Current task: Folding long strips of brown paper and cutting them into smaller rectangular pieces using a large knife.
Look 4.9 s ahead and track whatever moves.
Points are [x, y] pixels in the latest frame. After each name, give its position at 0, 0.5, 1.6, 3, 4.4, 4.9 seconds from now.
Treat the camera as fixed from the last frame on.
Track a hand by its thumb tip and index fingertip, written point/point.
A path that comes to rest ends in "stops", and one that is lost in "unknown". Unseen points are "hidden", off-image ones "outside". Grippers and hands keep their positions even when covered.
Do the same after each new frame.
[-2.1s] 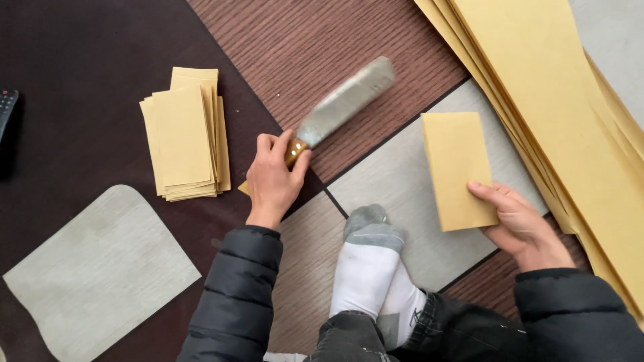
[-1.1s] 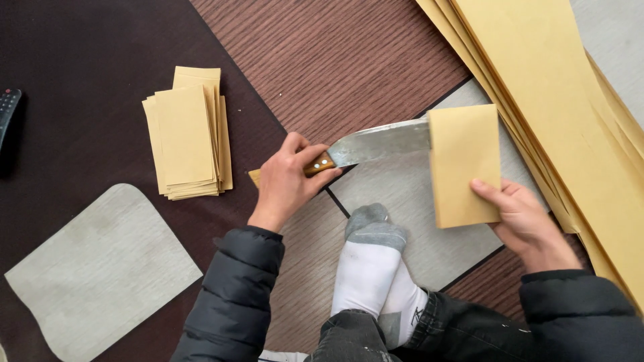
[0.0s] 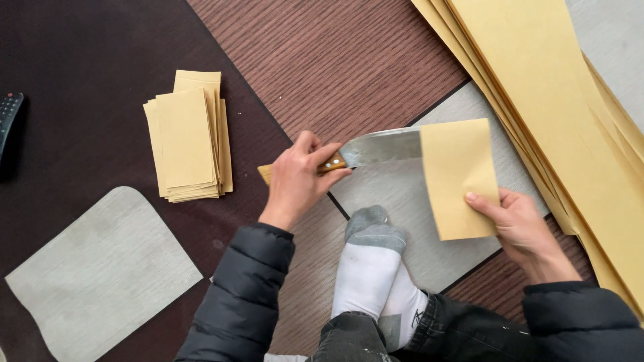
large knife with wooden handle: [366, 150] [366, 152] [372, 152] [310, 124] stops
small folded brown paper rectangle: [460, 179] [463, 183] [450, 186] [415, 162] [186, 140] [186, 140]
long brown paper strip: [528, 72] [528, 72] [528, 72] [528, 72] [526, 67] [436, 84]
left hand: [347, 170]/[338, 146] [344, 172]/[336, 148] [352, 171]/[345, 146] [385, 172]/[379, 155] [332, 150]/[339, 131] [393, 139]/[372, 118]
right hand: [471, 200]/[465, 198] [477, 203]/[470, 203] [466, 206]/[458, 207] [423, 181]/[426, 182] [524, 165]/[561, 129] [477, 182]/[469, 149]

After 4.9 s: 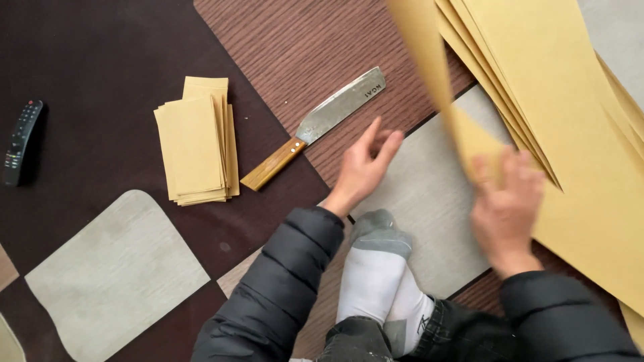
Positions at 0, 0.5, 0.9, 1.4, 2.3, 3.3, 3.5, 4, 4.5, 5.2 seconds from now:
long brown paper strip: [443, 85] [344, 103] [317, 103] [340, 127] [424, 157] [424, 157] [424, 157] [425, 157] [469, 186] [469, 191]
left hand: [397, 142]/[377, 121] [305, 81]/[309, 82] [263, 74]/[270, 60] [309, 88]/[292, 48] [423, 171]/[437, 148] [429, 174]/[439, 149] [429, 175]/[440, 149] [430, 175]/[438, 149] [389, 165]/[392, 133] [381, 159]/[387, 137]
right hand: [484, 185]/[476, 152] [469, 202]/[512, 164] [472, 226]/[504, 200] [511, 202]/[501, 197] [501, 186]/[494, 184] [501, 188]/[493, 184] [502, 188]/[493, 185] [501, 190]/[487, 187] [555, 217]/[541, 218] [556, 221]/[543, 219]

